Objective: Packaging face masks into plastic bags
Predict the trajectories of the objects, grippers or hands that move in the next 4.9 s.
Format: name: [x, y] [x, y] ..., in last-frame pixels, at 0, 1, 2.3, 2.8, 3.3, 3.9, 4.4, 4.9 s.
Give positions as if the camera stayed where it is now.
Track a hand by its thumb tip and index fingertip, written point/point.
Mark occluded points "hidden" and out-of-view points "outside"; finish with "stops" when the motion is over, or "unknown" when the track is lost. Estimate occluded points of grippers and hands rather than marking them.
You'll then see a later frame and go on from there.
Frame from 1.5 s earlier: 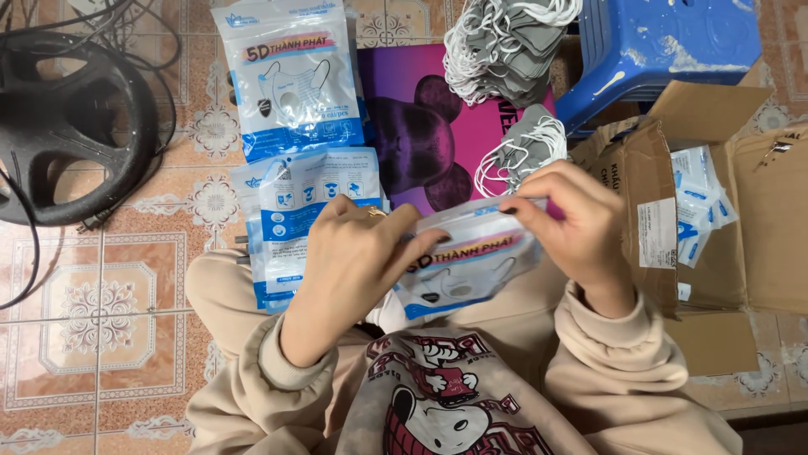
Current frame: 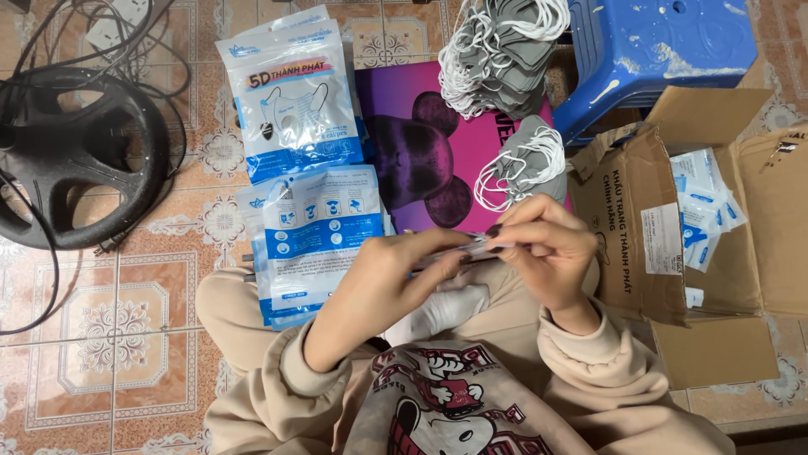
blue and white 5D mask bag: [465, 257] [477, 281] [473, 303] [466, 317] [475, 290] [434, 220] [288, 65] [297, 80]
left hand: [459, 260]/[469, 248] [462, 268]/[464, 267] [455, 281]/[447, 276] [427, 299]/[403, 288] [438, 290]/[376, 269] [414, 254]/[404, 262] [260, 93]/[227, 74] [245, 112]/[230, 103]
right hand: [492, 241]/[494, 241] [480, 264]/[483, 271] [478, 282]/[484, 287] [512, 273]/[512, 279] [527, 258]/[521, 264] [500, 210]/[489, 201] [338, 96]/[345, 78] [362, 110]/[402, 69]

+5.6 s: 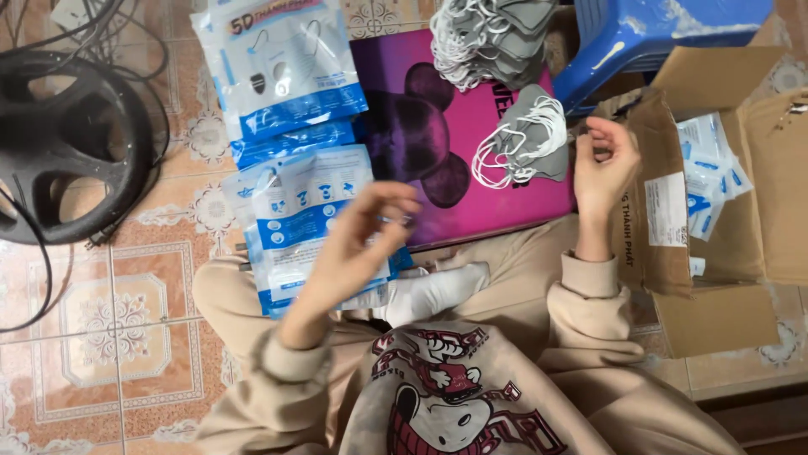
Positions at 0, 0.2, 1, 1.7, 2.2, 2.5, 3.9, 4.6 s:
gray face mask: [535, 136] [535, 136] [535, 140] [531, 138] [767, 290] [441, 228] [408, 196] [415, 195]
left hand: [405, 222]/[412, 189] [425, 192]/[444, 169] [396, 169]/[427, 159] [393, 169]/[426, 160] [394, 165]/[427, 155] [387, 165]/[430, 157] [371, 162]/[425, 141] [361, 168]/[422, 139]
right hand: [583, 138]/[588, 122] [568, 142]/[574, 130] [535, 105]/[543, 98] [546, 106]/[547, 101] outside [433, 184]/[428, 171] [405, 224]/[395, 187] [363, 254]/[347, 215]

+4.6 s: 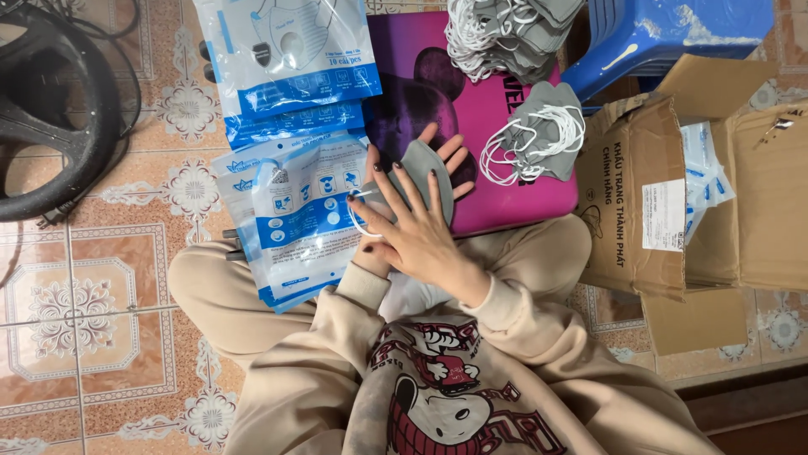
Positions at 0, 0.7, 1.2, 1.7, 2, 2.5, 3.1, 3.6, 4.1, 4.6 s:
gray face mask: [420, 183] [417, 195] [416, 195] [414, 192] [397, 184] hidden hidden hidden hidden hidden
gray face mask: [549, 126] [548, 130] [561, 125] [493, 178] [435, 225] [403, 192] [399, 181] [410, 187] stops
right hand: [364, 243]/[349, 200] [564, 110]/[571, 99] [593, 98]/[596, 88] unknown

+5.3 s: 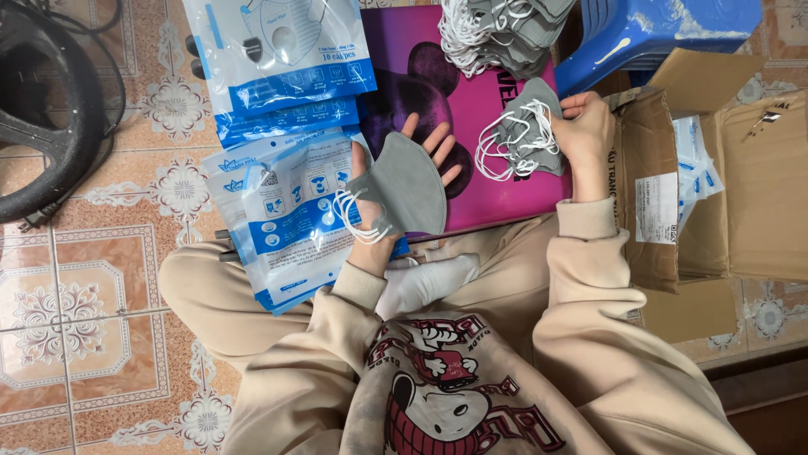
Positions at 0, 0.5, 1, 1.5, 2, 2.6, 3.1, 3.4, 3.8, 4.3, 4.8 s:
gray face mask: [533, 123] [533, 123] [532, 118] [540, 119] [579, 96] [626, 166] [402, 177] [398, 179] [407, 178] [409, 184] [412, 185]
right hand: [546, 111]/[563, 107] [547, 112]/[564, 111] [564, 104]/[562, 89] [567, 105]/[570, 99] [611, 91]/[618, 66] [691, 128]/[705, 114] [418, 165]/[413, 151] [386, 186]/[396, 160] [349, 226]/[371, 172] [550, 117]/[566, 104] [576, 102]/[565, 102]

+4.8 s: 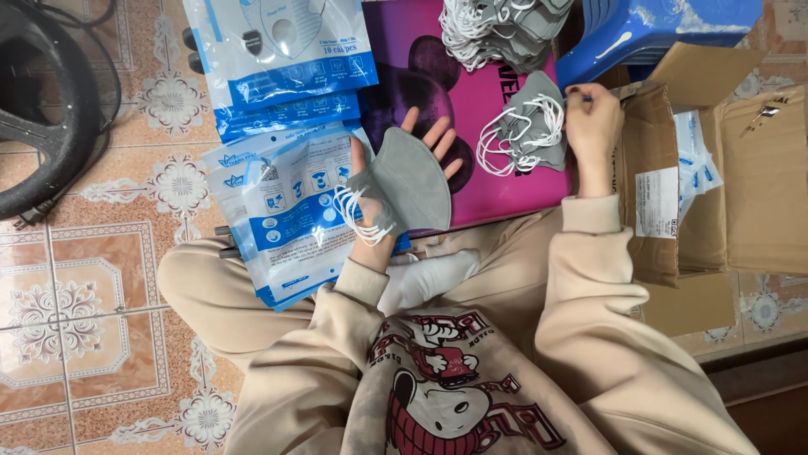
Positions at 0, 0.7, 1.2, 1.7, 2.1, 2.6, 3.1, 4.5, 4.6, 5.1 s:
gray face mask: [537, 118] [533, 116] [536, 120] [464, 155] [403, 184] [403, 170] [408, 179] stops
right hand: [574, 96]/[563, 96] [551, 98]/[552, 95] [563, 100]/[562, 99] unknown

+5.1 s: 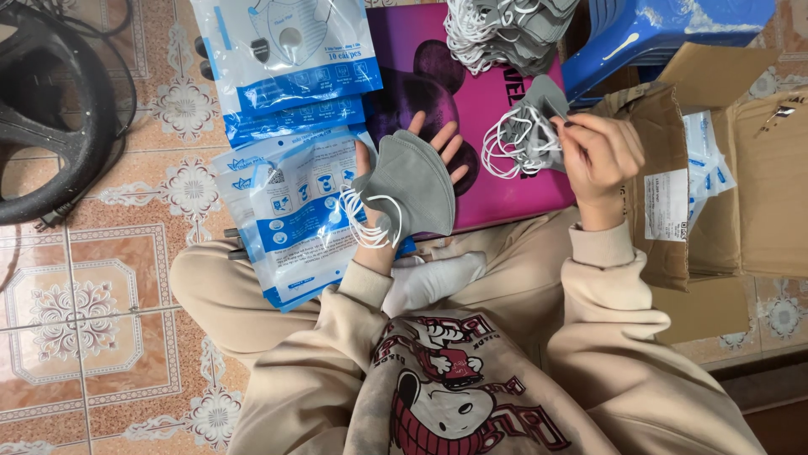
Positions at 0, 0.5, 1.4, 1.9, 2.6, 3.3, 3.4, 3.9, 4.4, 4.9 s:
gray face mask: [543, 119] [603, 142] [396, 180] [394, 186] [420, 190] [415, 205] stops
gray face mask: hidden hidden hidden hidden [541, 123] [541, 123] [540, 122] [539, 116] [591, 112] [576, 162]
left hand: [356, 142]/[422, 112] [358, 141]/[420, 113] [357, 140]/[418, 113] [363, 141]/[425, 118] [377, 145]/[400, 152] [388, 166]/[412, 149] [388, 167]/[413, 150] [386, 168]/[415, 149] [385, 166]/[413, 146] [380, 165]/[411, 145]
right hand: [558, 114]/[563, 129] [670, 105]/[687, 112] [395, 153]/[407, 160] [392, 186]/[379, 181] [366, 261]/[332, 260] [571, 87]/[571, 74] [549, 89]/[558, 77] [536, 98]/[553, 87] [617, 69]/[630, 68] [626, 131]/[660, 137]

